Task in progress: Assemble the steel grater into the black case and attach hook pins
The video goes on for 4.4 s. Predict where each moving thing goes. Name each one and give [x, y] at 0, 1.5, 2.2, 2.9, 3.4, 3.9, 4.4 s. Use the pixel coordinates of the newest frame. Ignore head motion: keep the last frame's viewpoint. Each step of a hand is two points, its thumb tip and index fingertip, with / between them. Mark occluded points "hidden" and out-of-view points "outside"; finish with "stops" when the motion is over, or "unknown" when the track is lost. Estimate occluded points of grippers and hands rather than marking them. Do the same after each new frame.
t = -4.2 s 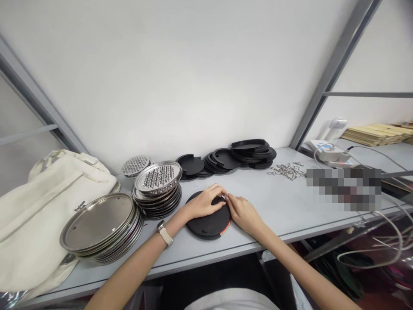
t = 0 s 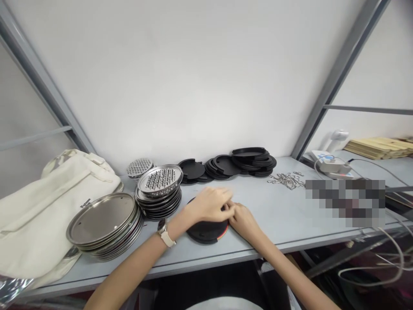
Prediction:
left hand: [235, 211]/[229, 208] [220, 212]/[214, 211] stops
right hand: [226, 207]/[223, 208] [225, 205]/[224, 212] [225, 206]/[225, 215] [224, 206]/[224, 212] [224, 204]/[223, 212] [224, 208]/[226, 215] [225, 210]/[228, 217]

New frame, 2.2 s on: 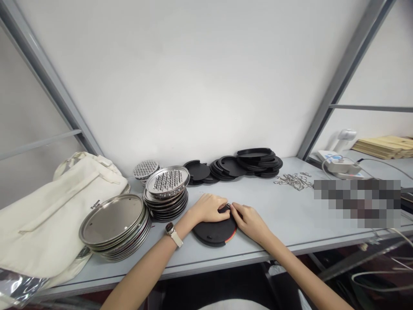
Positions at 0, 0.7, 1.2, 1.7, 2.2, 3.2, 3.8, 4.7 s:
left hand: [228, 212]/[221, 211] [228, 212]/[223, 211] [228, 213]/[222, 211] [229, 213]/[222, 212] [230, 213]/[222, 212] [230, 213]/[228, 206] [231, 212]/[227, 208] [229, 213]/[225, 211]

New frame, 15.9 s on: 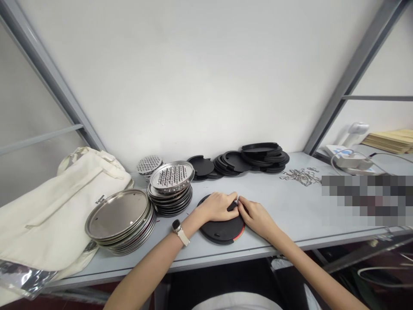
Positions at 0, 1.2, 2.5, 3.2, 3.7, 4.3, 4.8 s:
left hand: [237, 209]/[234, 203] [236, 208]/[234, 204] [237, 209]/[234, 205] [236, 204]/[233, 199] [237, 207]/[231, 206] [233, 209]/[225, 209] [234, 210]/[226, 210]
right hand: [239, 204]/[238, 208] [239, 202]/[240, 209] [240, 201]/[244, 211] [242, 197]/[248, 207] [243, 195]/[244, 203] [243, 195]/[244, 203] [237, 202]/[239, 209]

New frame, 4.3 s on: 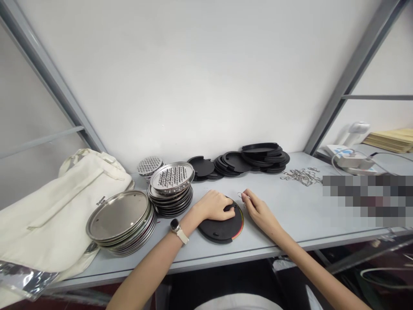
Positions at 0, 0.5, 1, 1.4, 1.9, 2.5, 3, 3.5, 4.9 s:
right hand: [243, 195]/[245, 203] [238, 203]/[240, 210] [238, 203]/[240, 211] [239, 202]/[240, 209] [240, 202]/[241, 209] [240, 202]/[240, 210] [240, 202]/[240, 210] [240, 202]/[241, 211] [239, 202]/[243, 212]

